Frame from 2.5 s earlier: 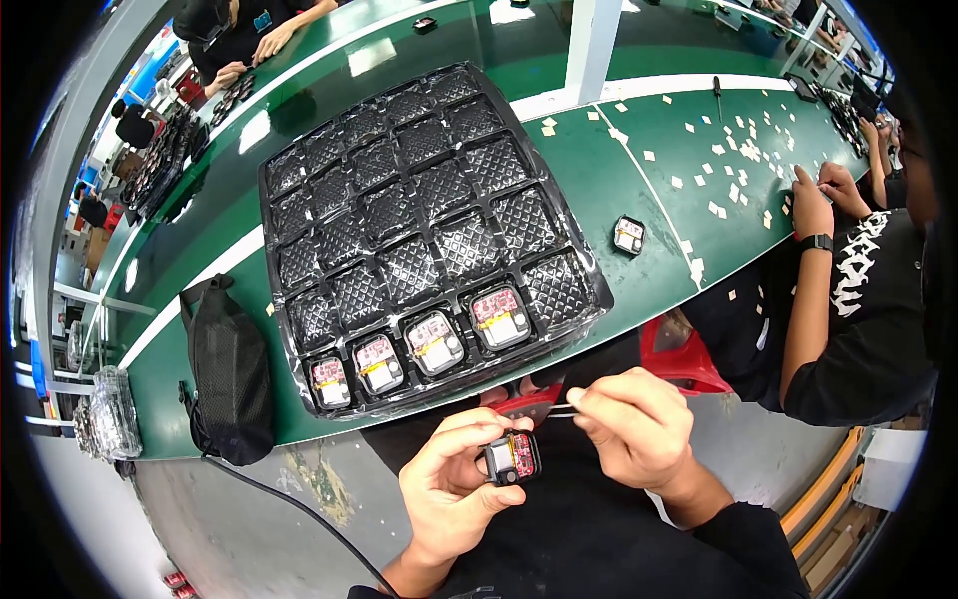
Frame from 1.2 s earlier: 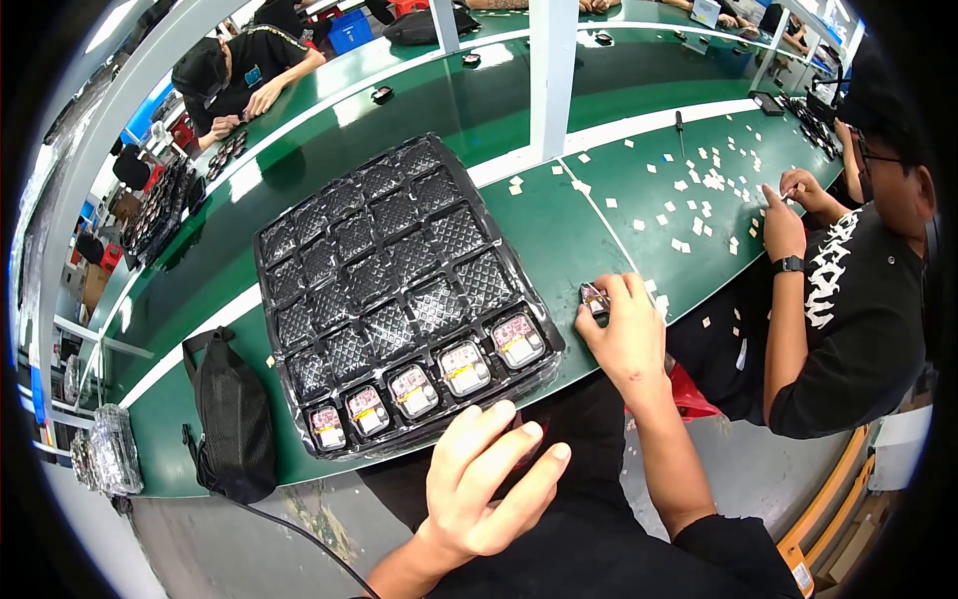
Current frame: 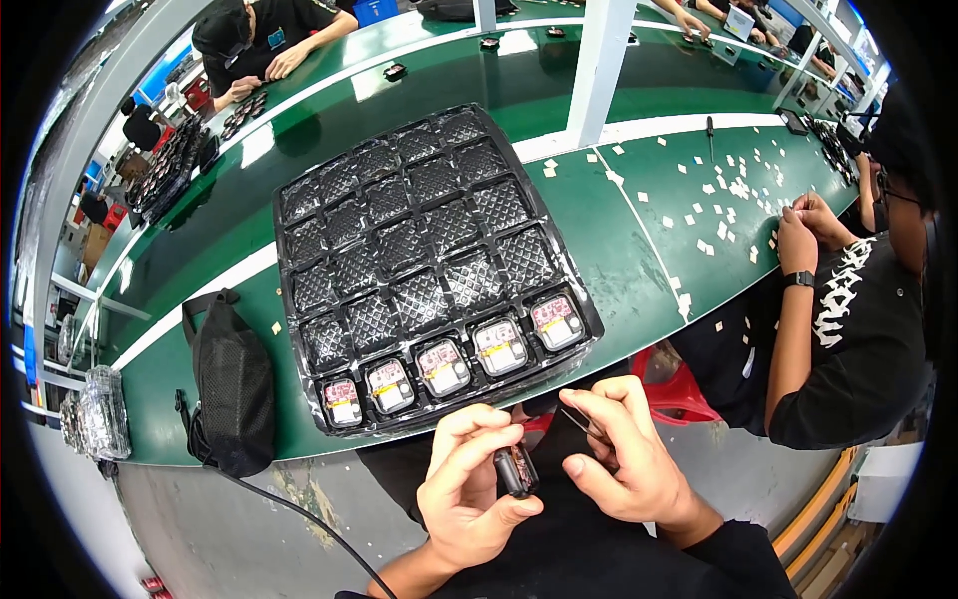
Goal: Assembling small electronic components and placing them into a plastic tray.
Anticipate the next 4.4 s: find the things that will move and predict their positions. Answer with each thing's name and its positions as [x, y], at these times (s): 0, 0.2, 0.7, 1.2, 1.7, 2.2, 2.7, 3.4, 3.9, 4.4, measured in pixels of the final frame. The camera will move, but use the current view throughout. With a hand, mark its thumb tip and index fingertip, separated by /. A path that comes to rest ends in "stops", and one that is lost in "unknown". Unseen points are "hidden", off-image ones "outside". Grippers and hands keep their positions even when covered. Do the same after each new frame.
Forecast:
metal tweezers: [584, 424] [551, 444] [544, 443] [545, 444] [534, 441] [525, 446] [573, 409] [603, 475] [625, 527] [602, 445]
small black electronic module: [515, 469] [517, 465] [522, 464] [519, 462] [513, 458] [491, 467] [322, 347] stops
small black electronic module: hidden hidden hidden hidden hidden [645, 243] [645, 243] [646, 251] [568, 493] [531, 476]
left hand: [554, 508]/[514, 427] [531, 510]/[505, 421] [535, 503]/[512, 423] [532, 500]/[511, 420] [531, 495]/[505, 417] [508, 504]/[478, 426] [342, 367]/[313, 346] [415, 436]/[374, 408] [517, 467]/[565, 458] [485, 497]/[525, 442]
right hand: [564, 470]/[568, 394] [559, 459]/[557, 417] [566, 444]/[564, 431] [558, 451]/[557, 431] [559, 449]/[549, 428] [545, 450]/[542, 436] [579, 416]/[583, 396] [643, 267]/[655, 255] [582, 495]/[597, 482] [570, 472]/[600, 424]

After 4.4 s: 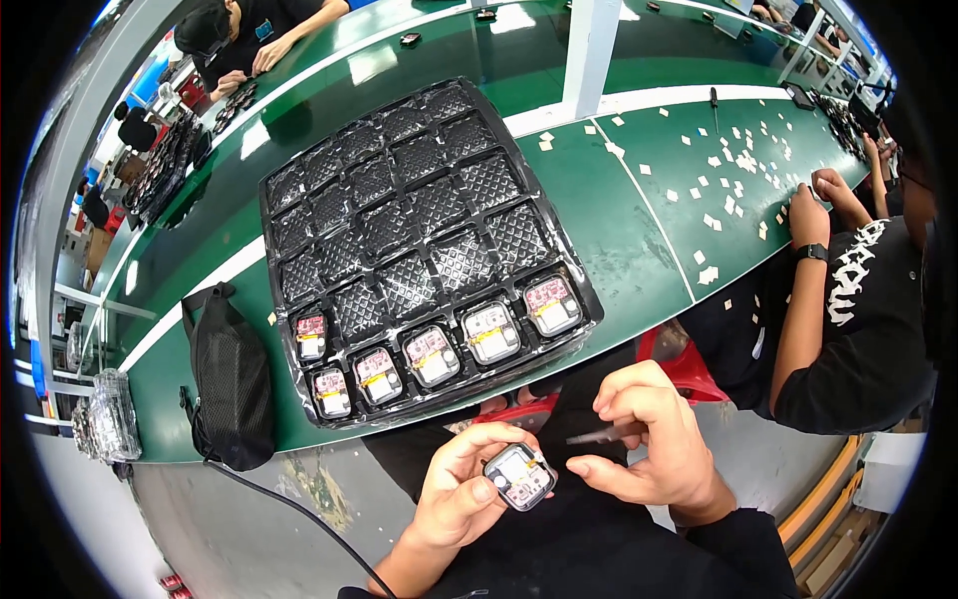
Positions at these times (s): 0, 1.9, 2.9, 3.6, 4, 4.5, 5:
metal tweezers: [602, 436] [536, 437] stops
small black electronic module: [519, 476] [496, 454] stops
left hand: [478, 492]/[521, 432] [515, 490]/[484, 421] [510, 484]/[479, 414] [515, 486]/[485, 417] [516, 483]/[485, 414] stops
right hand: [569, 464]/[600, 414] [547, 442]/[549, 418] [539, 447]/[539, 423] [547, 442]/[548, 417] [544, 440]/[544, 419] stops

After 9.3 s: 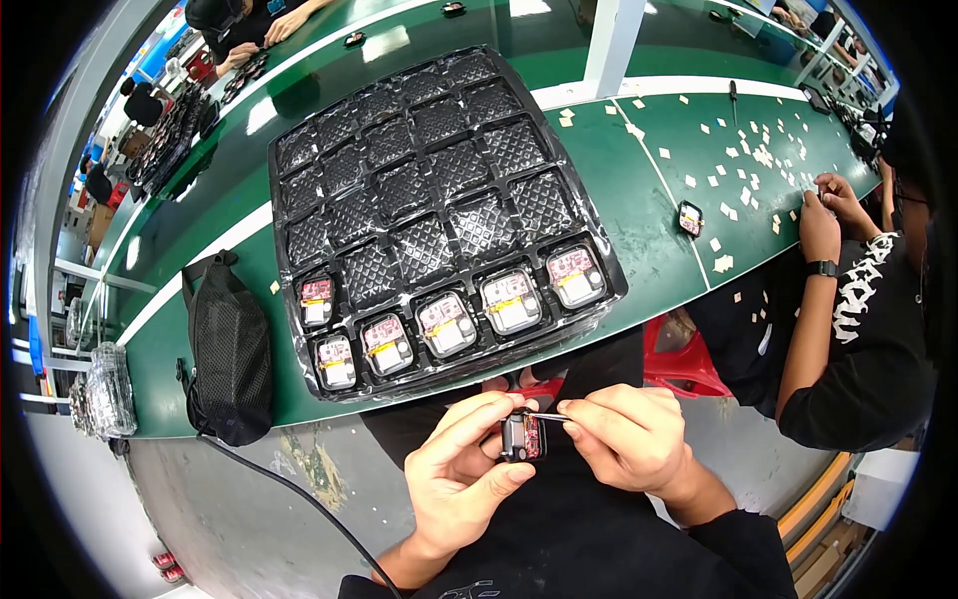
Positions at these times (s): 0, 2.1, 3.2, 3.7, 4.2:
metal tweezers: [554, 416] [552, 416] [545, 420] [608, 314] [643, 239]
small black electronic module: [522, 436] hidden [518, 441] [498, 456] [391, 385]
right hand: [567, 427]/[567, 405] [564, 422]/[569, 402] [566, 422]/[564, 406] [642, 322]/[647, 301] [636, 244]/[656, 218]

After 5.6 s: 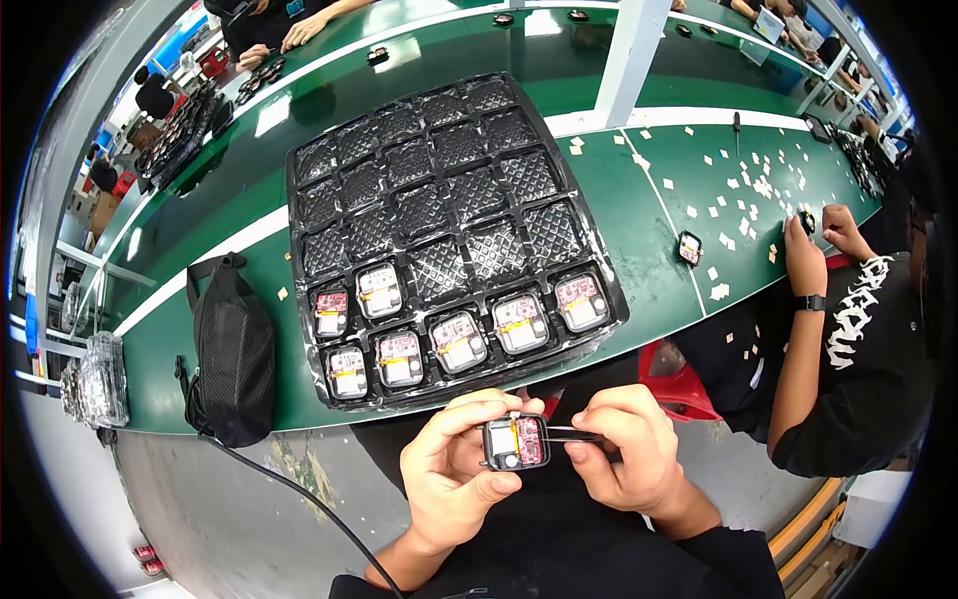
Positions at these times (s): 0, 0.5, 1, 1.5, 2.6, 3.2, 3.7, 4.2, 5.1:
metal tweezers: [578, 436] [549, 423] [546, 426] [549, 429] [549, 429] [542, 429] [682, 301] [675, 292] [620, 481]
small black electronic module: [689, 249] [689, 249] [689, 249] [689, 249] [689, 249] [689, 249] [689, 249] [679, 266] [556, 452]
small black electronic module: [516, 442] [521, 445] [518, 448] [523, 449] [517, 448] [516, 446] [479, 451] [429, 290] [435, 271]
left hand: [519, 495]/[501, 404] [532, 493]/[510, 407] [533, 495]/[507, 409] [541, 497]/[516, 415] [525, 477]/[510, 396] [528, 478]/[505, 396] [501, 503]/[463, 421] [455, 305]/[429, 291] [559, 494]/[550, 403]
right hand: [547, 468]/[573, 416] [570, 428]/[565, 413] [561, 426]/[563, 417] [554, 437]/[561, 418] [571, 427]/[567, 420] [561, 435]/[561, 423] [671, 297]/[684, 273] [666, 287]/[686, 277] [549, 501]/[599, 443]

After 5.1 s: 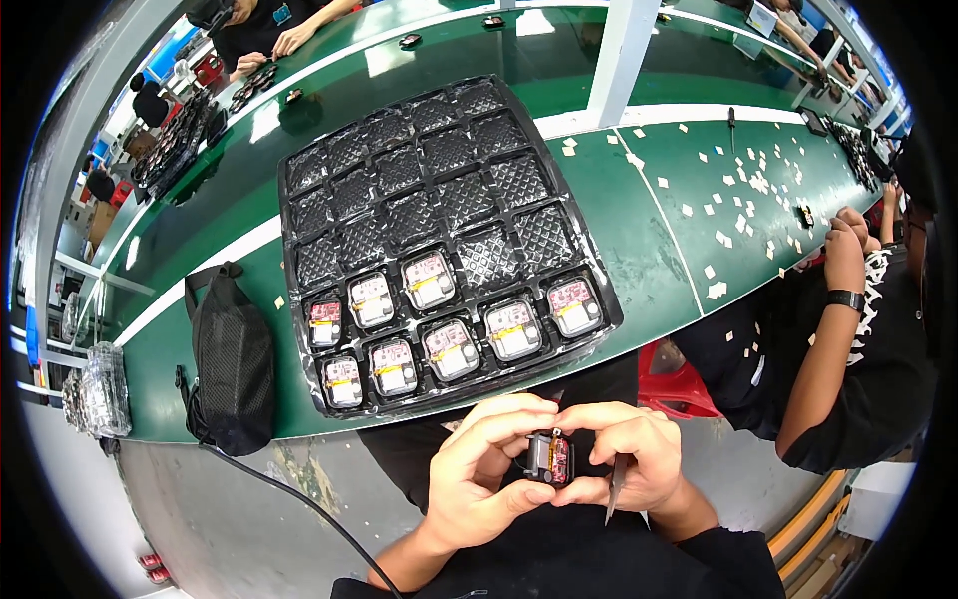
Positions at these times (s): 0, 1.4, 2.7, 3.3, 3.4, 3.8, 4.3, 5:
metal tweezers: [615, 485] [543, 434] [543, 432] [688, 277] [689, 286] [690, 404] [622, 470] [577, 467]
small black electronic module: [549, 458] [514, 452] [522, 452] [485, 276] [484, 256] stops
small black electronic module: hidden [721, 233] [721, 233] [690, 253] [688, 262] [669, 341] [569, 420] [494, 476]
left hand: [554, 499]/[544, 408] [519, 494]/[503, 413] [533, 489]/[505, 410] [508, 305]/[483, 289] [517, 298]/[487, 273] [577, 421]/[548, 344] [548, 465]/[524, 407] [503, 532]/[478, 438]
right hand: [545, 505]/[594, 447] [562, 440]/[557, 426] [572, 428]/[570, 415] [680, 268]/[694, 259] [680, 277]/[693, 268] [643, 379]/[676, 349] [556, 464]/[590, 423] [553, 496]/[560, 441]

